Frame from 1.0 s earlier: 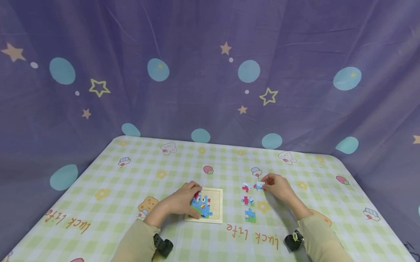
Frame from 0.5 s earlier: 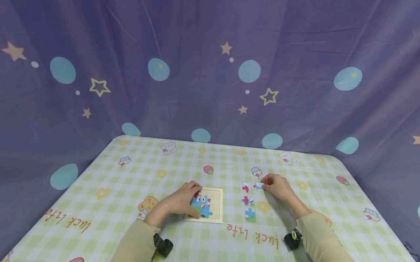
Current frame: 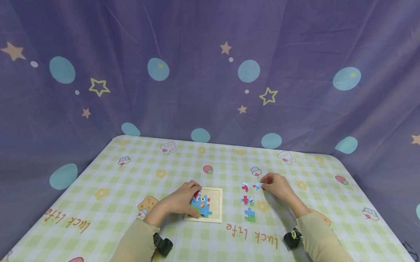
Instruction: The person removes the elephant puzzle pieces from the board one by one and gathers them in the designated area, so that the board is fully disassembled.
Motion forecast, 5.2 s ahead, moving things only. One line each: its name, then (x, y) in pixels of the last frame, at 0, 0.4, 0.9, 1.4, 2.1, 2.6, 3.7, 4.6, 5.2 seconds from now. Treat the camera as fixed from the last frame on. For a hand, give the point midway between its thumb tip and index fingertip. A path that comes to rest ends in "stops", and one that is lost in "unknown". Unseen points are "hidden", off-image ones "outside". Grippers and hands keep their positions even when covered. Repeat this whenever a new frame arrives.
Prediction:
blue puzzle piece with elephant eye: (205, 201) (205, 201) (205, 201) (205, 201) (205, 201) (204, 200) (207, 199) (223, 196) (232, 195)
right hand: (257, 183) (246, 183) (223, 189) (204, 197) (200, 202) (201, 201) (204, 197) (220, 191) (229, 190)

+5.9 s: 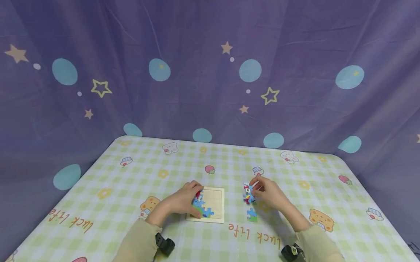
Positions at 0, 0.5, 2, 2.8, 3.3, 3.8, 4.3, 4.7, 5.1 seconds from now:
blue puzzle piece with elephant eye: (249, 193) (261, 194) (265, 199) stops
right hand: (247, 188) (258, 188) (260, 194) (251, 191) (232, 194) (210, 201) (202, 209) stops

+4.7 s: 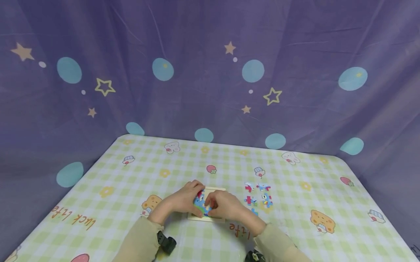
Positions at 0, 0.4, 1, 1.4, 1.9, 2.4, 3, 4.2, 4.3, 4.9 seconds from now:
blue and green puzzle piece: (207, 210) (207, 210) (208, 210) (212, 206) (228, 201) (243, 204) (260, 207) (269, 216) stops
right hand: (202, 210) (202, 210) (202, 209) (209, 203) (225, 199) (240, 201) (257, 204) (266, 214) stops

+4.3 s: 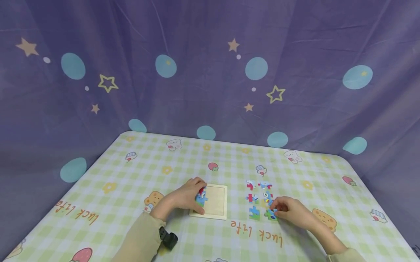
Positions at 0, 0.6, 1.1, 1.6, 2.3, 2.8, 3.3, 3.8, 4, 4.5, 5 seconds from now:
right hand: (267, 211) (267, 209) (246, 198) (222, 192) (201, 190) (197, 191) (197, 191) (197, 191) (197, 189) (197, 188) (202, 183)

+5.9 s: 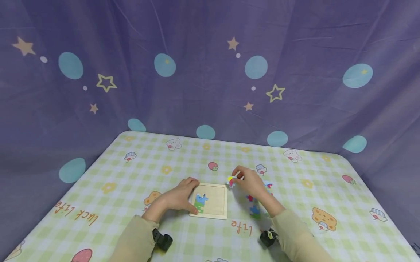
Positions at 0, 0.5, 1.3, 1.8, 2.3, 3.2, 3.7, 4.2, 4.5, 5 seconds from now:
yellow and red puzzle piece: (232, 181) (249, 180) (269, 181) (278, 183) stops
right hand: (227, 178) (244, 177) (265, 178) (273, 179) (275, 181) (275, 181) (263, 180) (238, 182) (225, 183) (207, 189)

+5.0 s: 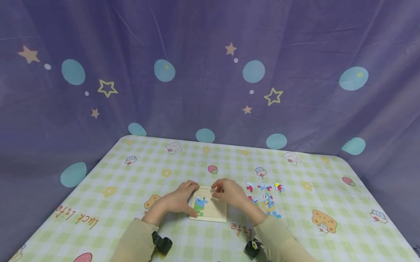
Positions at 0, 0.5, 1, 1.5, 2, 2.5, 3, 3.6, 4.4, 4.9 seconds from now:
light blue puzzle piece: (201, 202) (201, 202) (200, 202) (200, 201) (200, 201) (202, 200) (209, 199) (221, 197) (231, 194) (241, 193)
right hand: (207, 192) (200, 199) (198, 202) (198, 202) (199, 201) (201, 200) (208, 197) (220, 195) (230, 193) (241, 191)

